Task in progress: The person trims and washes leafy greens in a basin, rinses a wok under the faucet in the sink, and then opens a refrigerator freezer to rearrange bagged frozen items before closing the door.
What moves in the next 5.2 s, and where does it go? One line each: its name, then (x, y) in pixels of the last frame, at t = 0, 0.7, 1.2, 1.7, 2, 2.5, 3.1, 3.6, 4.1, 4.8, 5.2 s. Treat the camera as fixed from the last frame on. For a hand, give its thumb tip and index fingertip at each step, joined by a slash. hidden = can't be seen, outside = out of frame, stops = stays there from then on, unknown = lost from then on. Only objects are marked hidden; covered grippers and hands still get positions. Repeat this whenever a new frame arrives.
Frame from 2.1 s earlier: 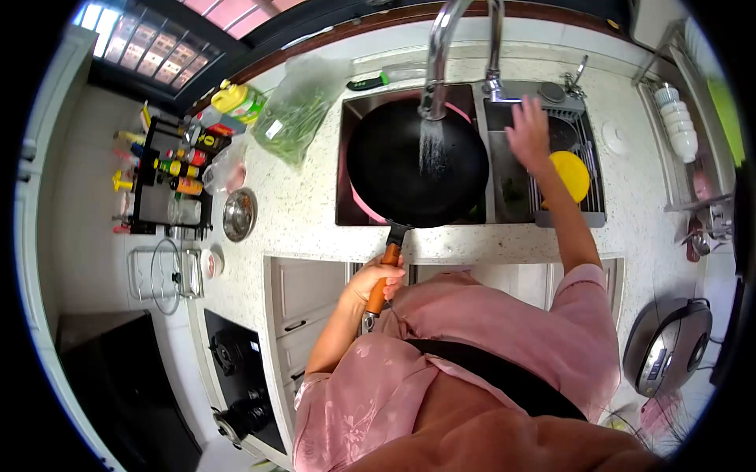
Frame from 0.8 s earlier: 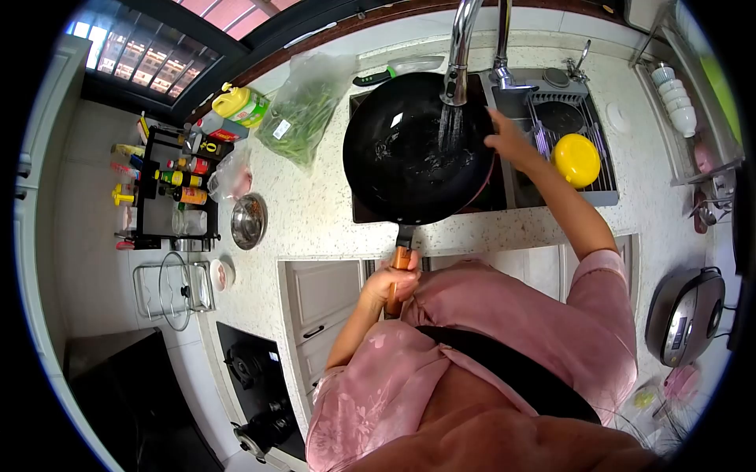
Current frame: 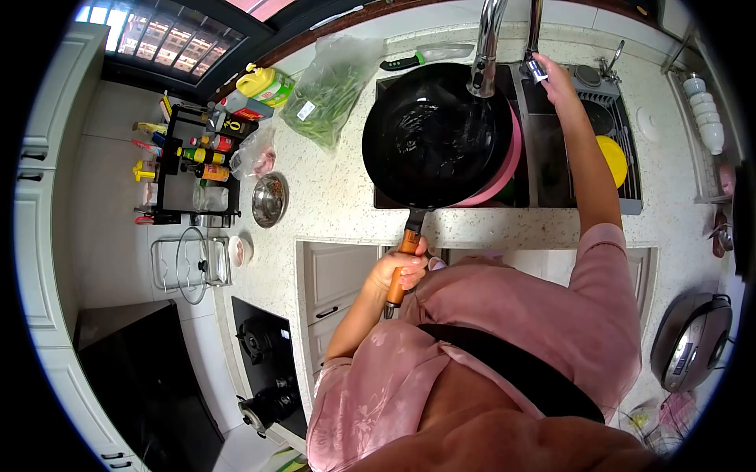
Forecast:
black wok with wooden handle: (436, 137) (407, 124) (374, 122) (368, 122) (367, 124) (364, 129) (379, 123) (388, 124) (378, 139) (245, 312) (242, 344)
left hand: (417, 259)/(415, 253) (413, 247)/(410, 233) (390, 246)/(380, 241) (395, 251)/(386, 249) (409, 260)/(400, 257) (403, 262)/(394, 259) (394, 255)/(385, 249) (398, 258)/(387, 254) (393, 279)/(383, 277) (295, 366)/(291, 363) (269, 375)/(270, 376)
right hand: (534, 51)/(533, 57) (506, 122)/(504, 116) (512, 127)/(507, 130) (437, 146)/(431, 136) (338, 158)/(332, 122) (378, 138)/(389, 102) (382, 176)/(386, 156) (408, 173)/(410, 141) (390, 197)/(378, 164) (407, 173)/(413, 149) (316, 206)/(318, 187)

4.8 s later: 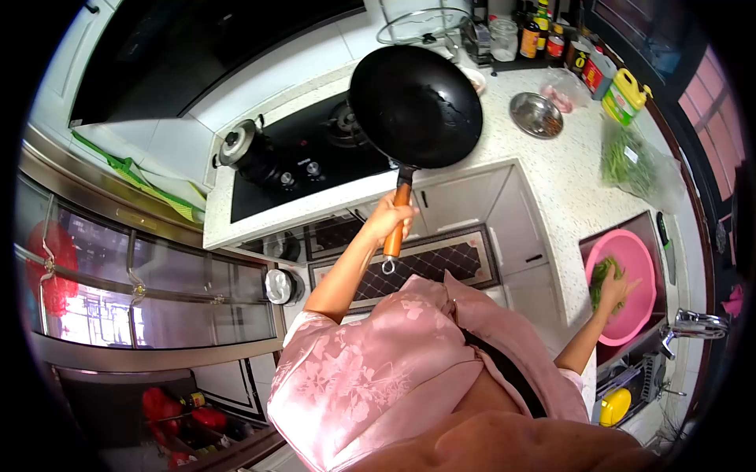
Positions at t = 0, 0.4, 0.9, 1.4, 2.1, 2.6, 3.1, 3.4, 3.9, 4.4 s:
black wok with wooden handle: (416, 109) (350, 108) (346, 104) (348, 105) (350, 108) (350, 108) (350, 108) hidden hidden hidden
left hand: (417, 212)/(412, 202) (354, 166)/(351, 165) (345, 148)/(349, 152) (330, 145)/(352, 150) (283, 240)/(295, 234) (279, 279)/(288, 272) (307, 290)/(316, 282) (296, 345)/(302, 338) (300, 431)/(302, 425) (244, 459)/(244, 454)
right hand: (613, 268)/(628, 269) (597, 201)/(606, 198) (472, 132)/(473, 128) (363, 78)/(360, 76) (171, 35)/(150, 25) (177, 35)/(153, 31) (229, 207)/(215, 213) (216, 267)/(205, 273) (290, 333)/(292, 332) (274, 338)/(273, 340)

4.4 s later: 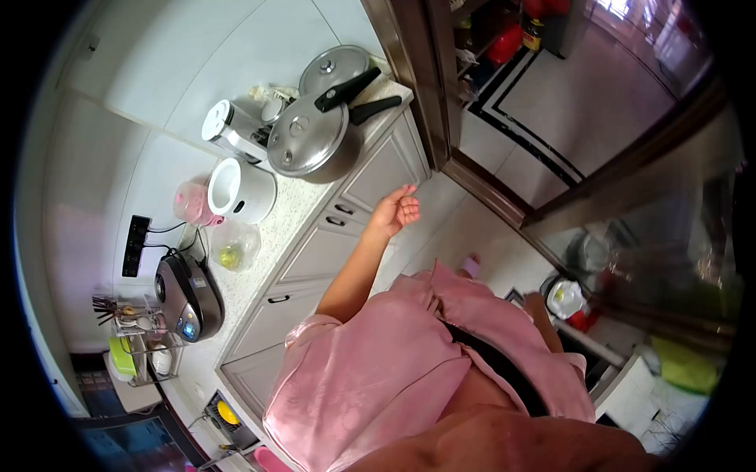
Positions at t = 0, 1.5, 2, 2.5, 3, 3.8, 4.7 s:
left hand: (404, 186)/(414, 189) (513, 72)/(515, 72) (556, 30)/(558, 33) (618, 10)/(620, 12) (633, 13)/(633, 15) outside (633, 1)/outside
right hand: (522, 304)/(523, 298) (568, 132)/(569, 141) (598, 146)/(599, 151) (621, 107)/(622, 108) (639, 24)/(637, 23) (649, 24)/(646, 25) (658, 28)/(656, 28)

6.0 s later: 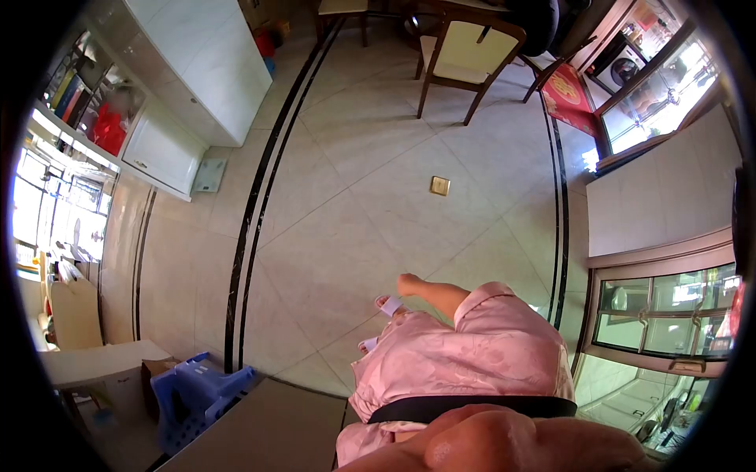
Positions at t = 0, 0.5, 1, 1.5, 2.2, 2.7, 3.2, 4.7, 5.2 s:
left hand: (283, 421)/(275, 429) outside outside outside outside (514, 440)/(506, 438) outside outside outside
right hand: (400, 290)/(402, 289) (349, 320)/(351, 319) outside outside (430, 470)/outside (396, 469)/outside outside outside outside

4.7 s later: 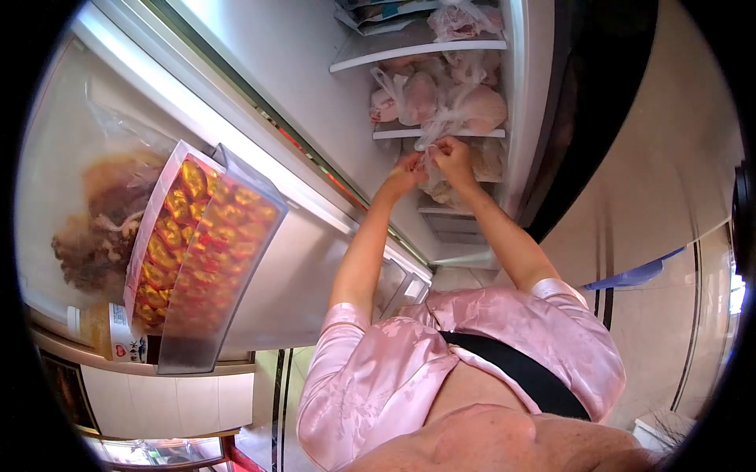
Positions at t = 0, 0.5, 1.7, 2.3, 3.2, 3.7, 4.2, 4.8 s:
left hand: (424, 171)/(431, 159) (424, 161)/(428, 165) (422, 159)/(422, 148) (395, 161)/(400, 167) (433, 151)/(427, 142) (426, 146)/(426, 142) (432, 156)/(427, 145) (418, 140)/(422, 140)
right hand: (431, 146)/(433, 147) (442, 163)/(445, 161) (432, 151)/(430, 160) (479, 128)/(476, 125) (419, 154)/(415, 149) (431, 152)/(434, 150) (436, 156)/(439, 153) (427, 146)/(432, 138)

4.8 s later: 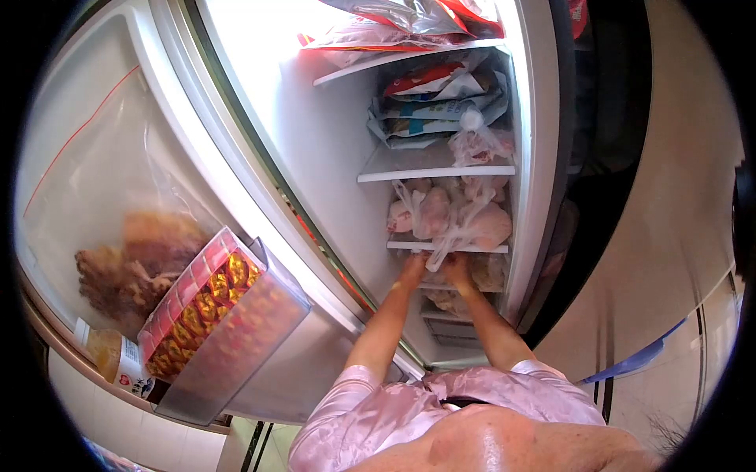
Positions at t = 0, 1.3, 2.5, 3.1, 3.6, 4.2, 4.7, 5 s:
freezer door: (207, 301) (207, 301) (207, 301) (207, 301) (207, 301) (252, 352) (247, 357) (255, 370)
left hand: (430, 252)/(434, 251) (440, 252)/(434, 244) (430, 322)/(429, 318) (393, 410)/(394, 403) (327, 455)/(328, 448) (274, 411)/(240, 394) (265, 405)/(240, 399) (265, 403)/(239, 397)
right hand: (438, 257)/(442, 249) (441, 247)/(442, 238) (426, 276)/(427, 263) (430, 279)/(432, 259) (454, 351)/(458, 331) (435, 319)/(430, 299) (445, 278)/(436, 256) (442, 285)/(437, 266)

